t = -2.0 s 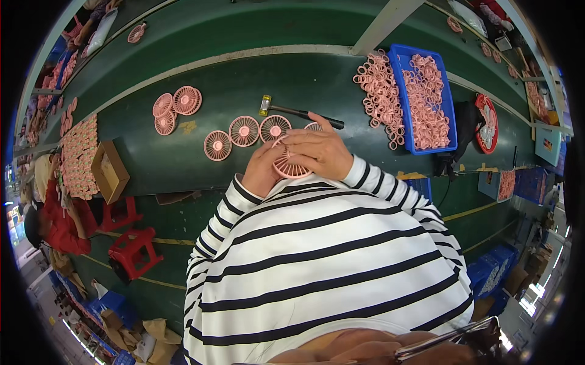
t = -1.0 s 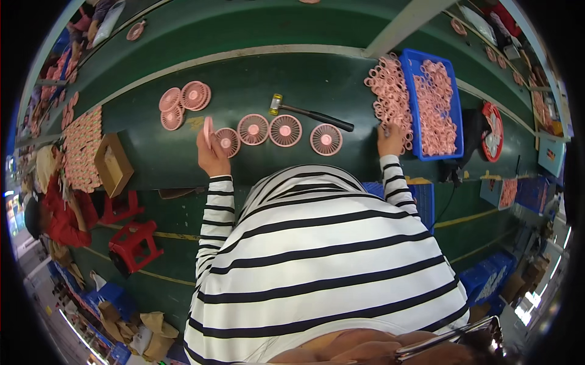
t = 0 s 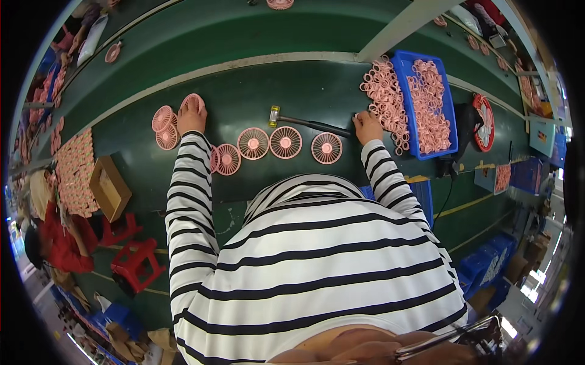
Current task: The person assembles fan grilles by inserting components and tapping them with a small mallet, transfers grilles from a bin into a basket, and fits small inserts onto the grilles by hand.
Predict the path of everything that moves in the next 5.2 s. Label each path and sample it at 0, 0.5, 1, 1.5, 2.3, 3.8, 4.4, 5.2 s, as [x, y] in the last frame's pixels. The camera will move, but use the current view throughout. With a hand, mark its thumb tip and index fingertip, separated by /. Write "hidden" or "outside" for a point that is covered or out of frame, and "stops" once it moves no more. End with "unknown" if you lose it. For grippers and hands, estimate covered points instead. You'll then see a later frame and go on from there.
pink fan grille: [193, 104] [274, 117] [306, 136] [317, 172] [188, 163] stops
pink fan grille: [162, 118] [162, 118] [162, 118] [162, 118] [162, 118] [313, 149] [319, 165] [166, 153]
small pink ring insert: hidden [328, 125] [303, 137] hidden hidden hidden hidden hidden
left hand: [201, 107]/[191, 98] [256, 115]/[264, 111] [295, 140]/[291, 123] [297, 158]/[303, 144] [200, 159]/[191, 153] [288, 133]/[293, 129] [304, 151]/[308, 132] [176, 151]/[166, 145]
right hand: [354, 117]/[359, 117] [329, 136]/[331, 129] [307, 145]/[311, 142] [306, 177]/[299, 163] [363, 106]/[367, 105] [315, 152]/[321, 149] [311, 167]/[304, 151] [352, 93]/[360, 91]

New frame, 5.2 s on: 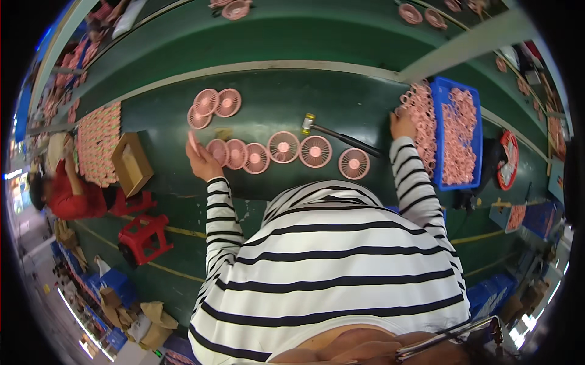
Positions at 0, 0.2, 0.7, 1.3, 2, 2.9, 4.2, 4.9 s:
pink fan grille: [206, 101] [206, 101] [202, 102] [289, 135] [330, 166] [330, 142] [332, 176] [324, 176]
small pink ring insert: hidden hidden hidden [351, 134] [330, 153] [329, 143] [336, 167] [325, 163]
left hand: [203, 142]/[194, 135] [205, 147]/[197, 144] [213, 101]/[192, 90] [276, 123]/[278, 125] [324, 163]/[316, 150] [316, 135]/[322, 126] [319, 156]/[323, 142] [317, 165]/[315, 148]
right hand: [386, 110]/[394, 109] [385, 116]/[392, 118] [381, 125]/[385, 123] [347, 148]/[349, 139] [331, 156]/[339, 149] [333, 152]/[330, 136] [339, 176]/[344, 174] [330, 173]/[331, 171]

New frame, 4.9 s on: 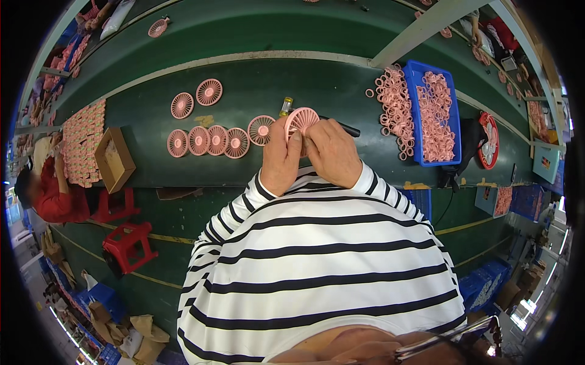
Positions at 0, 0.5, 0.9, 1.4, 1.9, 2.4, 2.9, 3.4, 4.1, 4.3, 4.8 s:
pink fan grille: [303, 129] [306, 151] [305, 126] [300, 118] [300, 121] [297, 111] [304, 111] [305, 115] [256, 93] [266, 96] [275, 98]
small mallet with yellow tips and black handle: [322, 119] [322, 119] [322, 119] [322, 119] [322, 119] [322, 119] [322, 119] [322, 117] [322, 116] [335, 108] [339, 108]
left hand: [296, 132]/[293, 119] [303, 140]/[312, 131] [305, 135]/[300, 113] [298, 124]/[292, 109] [288, 119]/[298, 115] [294, 118]/[290, 108] [299, 130]/[295, 120] [293, 148]/[288, 142] [256, 107]/[256, 95] [269, 110]/[270, 98] [242, 100]/[227, 86]
right hand: [309, 141]/[310, 136] [313, 157]/[315, 150] [311, 135]/[319, 101] [301, 120]/[306, 114] [301, 134]/[303, 121] [306, 118]/[308, 99] [310, 127]/[314, 113] [323, 142]/[330, 135] [324, 122]/[324, 115] [340, 111]/[343, 105] [355, 102]/[360, 101]

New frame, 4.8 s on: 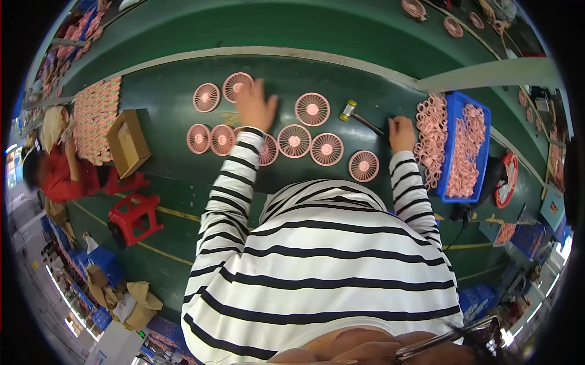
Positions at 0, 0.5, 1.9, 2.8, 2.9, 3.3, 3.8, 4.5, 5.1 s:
pink fan grille: [238, 88] [236, 87] [359, 138] [373, 180] [372, 174] [378, 160] [355, 143] [269, 105] [270, 105]
left hand: [272, 99]/[257, 82] [249, 93]/[230, 80] [327, 124]/[336, 122] [349, 157]/[358, 153] [355, 164]/[357, 147] [360, 163]/[358, 139] [342, 146]/[339, 127] [272, 111]/[267, 99] [213, 95]/[186, 93]
right hand: [390, 119]/[396, 119] [387, 125]/[395, 125] [368, 152]/[372, 146] [354, 185]/[351, 170] [352, 184]/[349, 170] [368, 170]/[377, 131] [353, 141]/[358, 127] [407, 115]/[410, 118] [391, 125]/[397, 125]

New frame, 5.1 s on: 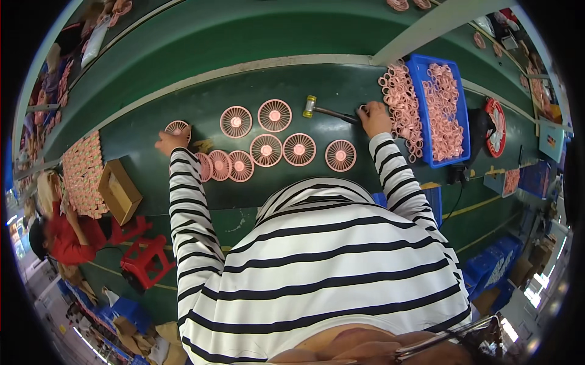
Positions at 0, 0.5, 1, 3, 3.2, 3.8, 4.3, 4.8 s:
pink fan grille: [177, 133] [264, 135] [302, 147] [288, 164] [295, 160] [296, 153] [295, 162] [297, 153]
small pink ring insert: [363, 109] [326, 120] [301, 142] [302, 162] [300, 160] [299, 154] hidden hidden
left hand: [185, 129]/[160, 134] [242, 130]/[248, 132] [289, 150]/[286, 140] [276, 158]/[276, 143] [288, 165]/[278, 144] [291, 162]/[284, 137] [293, 162]/[290, 138] [294, 160]/[282, 138]
right hand: [359, 108]/[366, 107] [328, 131]/[330, 125] [305, 152]/[309, 147] [303, 174]/[305, 168] [305, 169]/[311, 164] [307, 163]/[308, 145] [304, 174]/[298, 154] [299, 153]/[300, 139]

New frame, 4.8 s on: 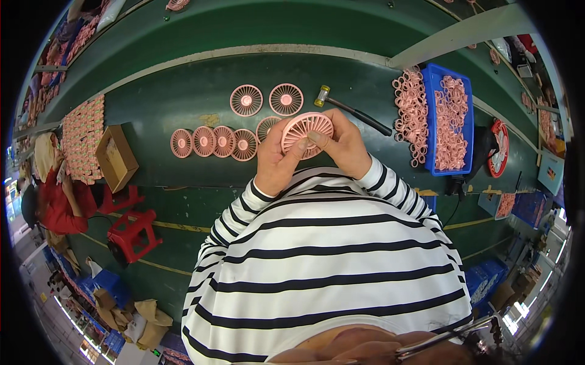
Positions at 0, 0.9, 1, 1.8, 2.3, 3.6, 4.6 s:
pink fan grille: [307, 135] [215, 109] stops
small mallet with yellow tips and black handle: [354, 111] [354, 111] [354, 111] [354, 111] [354, 111] [354, 111] [375, 174]
left hand: [303, 141]/[295, 118] [249, 138]/[250, 130] [259, 148]/[262, 140] [273, 183]/[274, 166] [278, 186]/[283, 169] [293, 170]/[301, 159] [350, 157]/[351, 123]
right hand: [309, 135]/[312, 122] [336, 205]/[327, 201] [335, 208]/[325, 203] [266, 195]/[264, 193] [261, 188]/[260, 184] [337, 185]/[336, 178] [382, 192]/[385, 177]

